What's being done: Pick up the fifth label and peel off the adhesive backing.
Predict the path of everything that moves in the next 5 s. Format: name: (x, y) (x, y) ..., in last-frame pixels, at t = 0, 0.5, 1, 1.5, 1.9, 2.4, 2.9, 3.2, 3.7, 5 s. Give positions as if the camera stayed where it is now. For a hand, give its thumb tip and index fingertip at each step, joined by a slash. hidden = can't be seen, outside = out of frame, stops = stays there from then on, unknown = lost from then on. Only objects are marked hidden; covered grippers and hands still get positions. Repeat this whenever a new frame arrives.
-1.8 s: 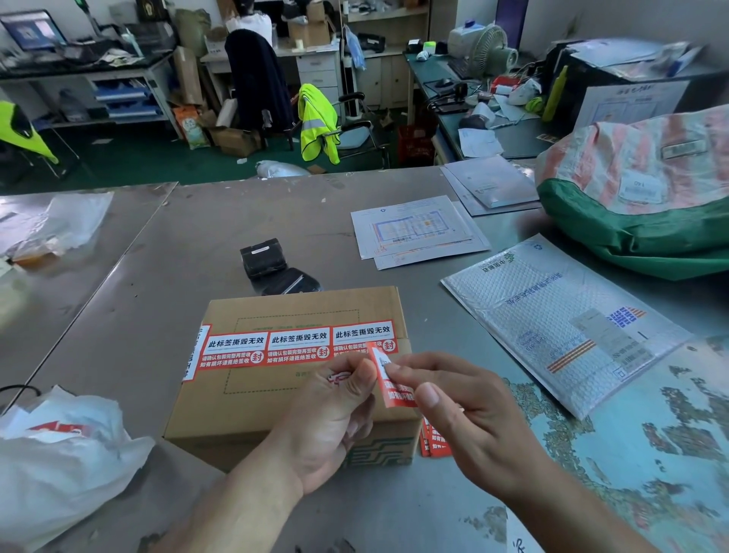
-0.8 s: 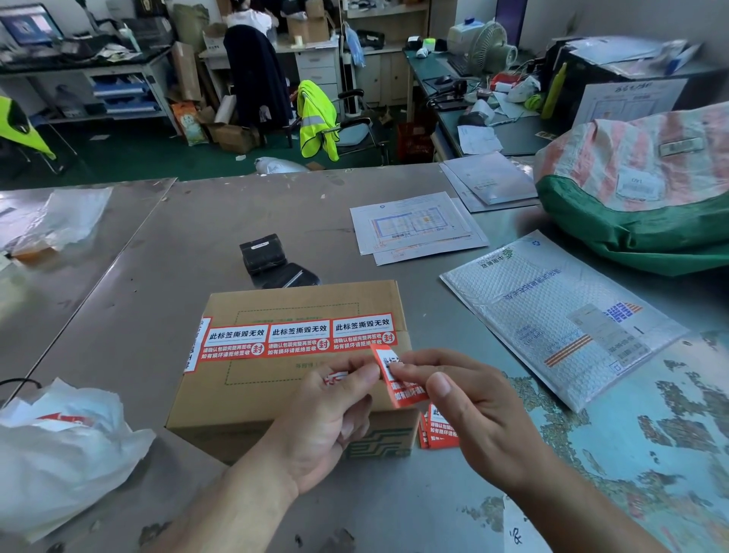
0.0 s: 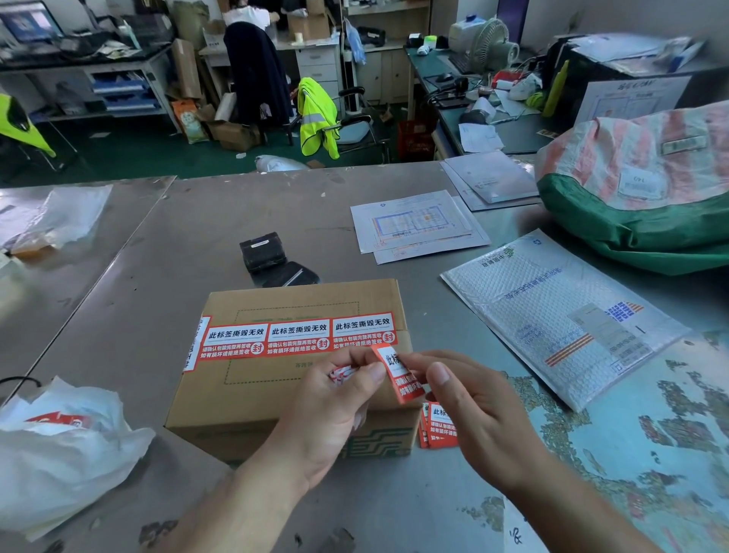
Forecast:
red and white seal label: (399, 374) (401, 376) (408, 374) (410, 375) (412, 375) (414, 388) (414, 392) (413, 394) (411, 395) (365, 396)
translucent label backing paper: hidden hidden hidden hidden hidden hidden (420, 394) (419, 394) (418, 398) (397, 399)
crumpled red and white label scraps: (342, 373) (354, 372) (362, 372) (367, 370) (367, 370) (375, 382) (373, 389) (372, 389) (369, 389) (335, 383)
left hand: (385, 370)/(390, 367) (396, 367)/(400, 369) (406, 373)/(413, 379) (410, 362)/(412, 376) (417, 368)/(418, 371) (415, 376)/(410, 390) (411, 388)/(407, 399) (419, 384)/(408, 398) (407, 390)/(404, 400) (374, 370)/(374, 378)
right hand: (436, 360)/(396, 359) (437, 358)/(408, 390) (440, 362)/(394, 360) (438, 361)/(403, 388) (451, 354)/(399, 377) (445, 352)/(400, 376) (446, 360)/(404, 387) (423, 360)/(396, 392) (416, 377)/(402, 399) (410, 382)/(417, 409)

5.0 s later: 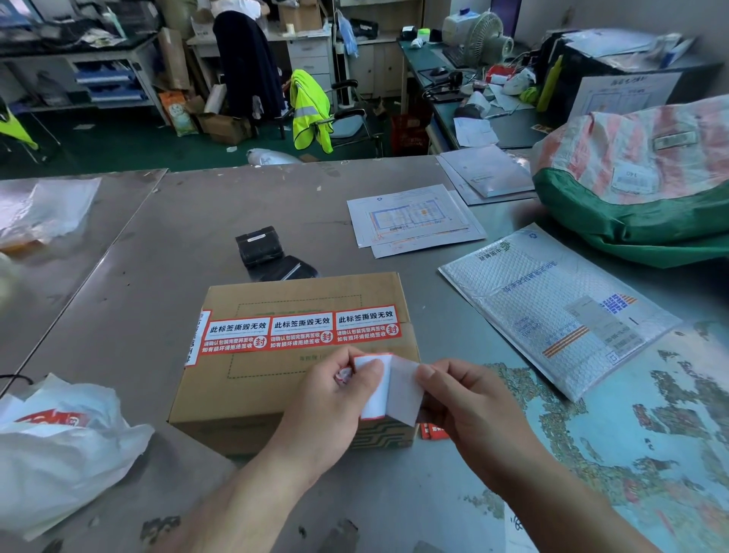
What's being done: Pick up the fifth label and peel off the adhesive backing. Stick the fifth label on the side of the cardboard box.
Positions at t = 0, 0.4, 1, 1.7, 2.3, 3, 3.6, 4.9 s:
red and white seal label: (374, 388) (338, 364) (325, 379) (392, 364) (401, 387) (440, 337) (417, 316) (416, 319)
translucent label backing paper: (406, 390) (410, 365) (436, 347) hidden hidden hidden hidden hidden
crumpled red and white label scraps: (344, 375) (282, 360) hidden hidden (346, 372) (346, 351) hidden hidden
left hand: (383, 361)/(382, 370) (314, 359)/(302, 357) (343, 342)/(340, 333) (385, 342)/(389, 372) (389, 363)/(403, 369) (388, 341)/(383, 348) (391, 322)/(394, 311) (408, 314)/(397, 309)
right hand: (418, 373)/(426, 400) (434, 358)/(440, 370) (464, 336)/(468, 358) (411, 386)/(409, 386) (428, 353)/(421, 383) (455, 328)/(444, 348) (428, 308)/(419, 320) (423, 313)/(416, 326)

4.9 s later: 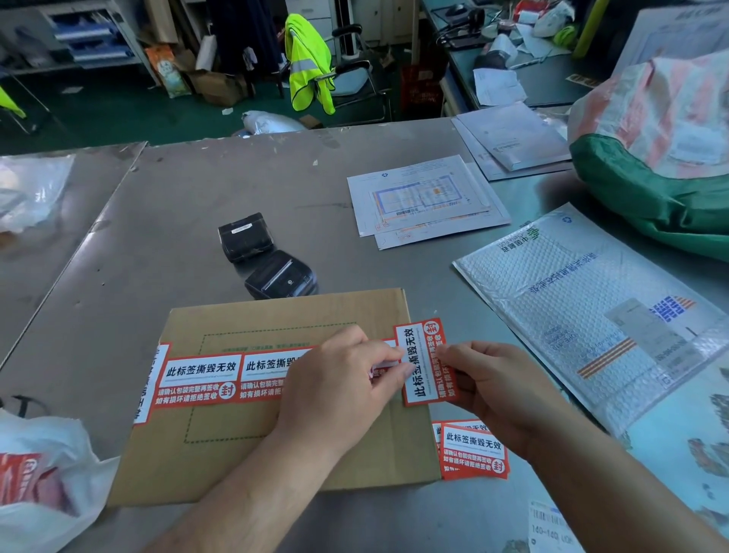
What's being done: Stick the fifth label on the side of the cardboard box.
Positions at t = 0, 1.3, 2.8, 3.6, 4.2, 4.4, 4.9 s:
red and white seal label: (425, 361) (414, 365) (417, 363) (414, 370) stops
crumpled red and white label scraps: hidden hidden hidden hidden hidden (355, 377) (330, 435)
left hand: (414, 363)/(401, 349) (415, 369)/(399, 356) (426, 400)/(414, 318) (408, 400)/(402, 359) (405, 392)/(404, 358) (393, 385)/(392, 346) (381, 434)/(381, 403)
right hand: (434, 351)/(426, 365) (411, 342)/(391, 377) (416, 348)/(404, 388) (410, 327)/(412, 376) (420, 412)/(435, 440) (433, 417)/(451, 454) (470, 431)/(487, 462)

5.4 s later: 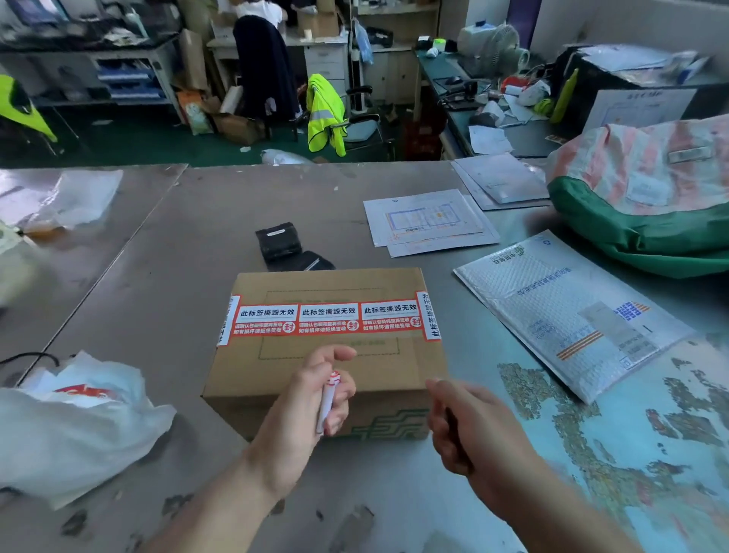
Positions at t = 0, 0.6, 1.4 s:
crumpled red and white label scraps: (327, 400) outside outside
left hand: (336, 377)/(359, 364) outside outside
right hand: (425, 388)/(447, 414) outside outside

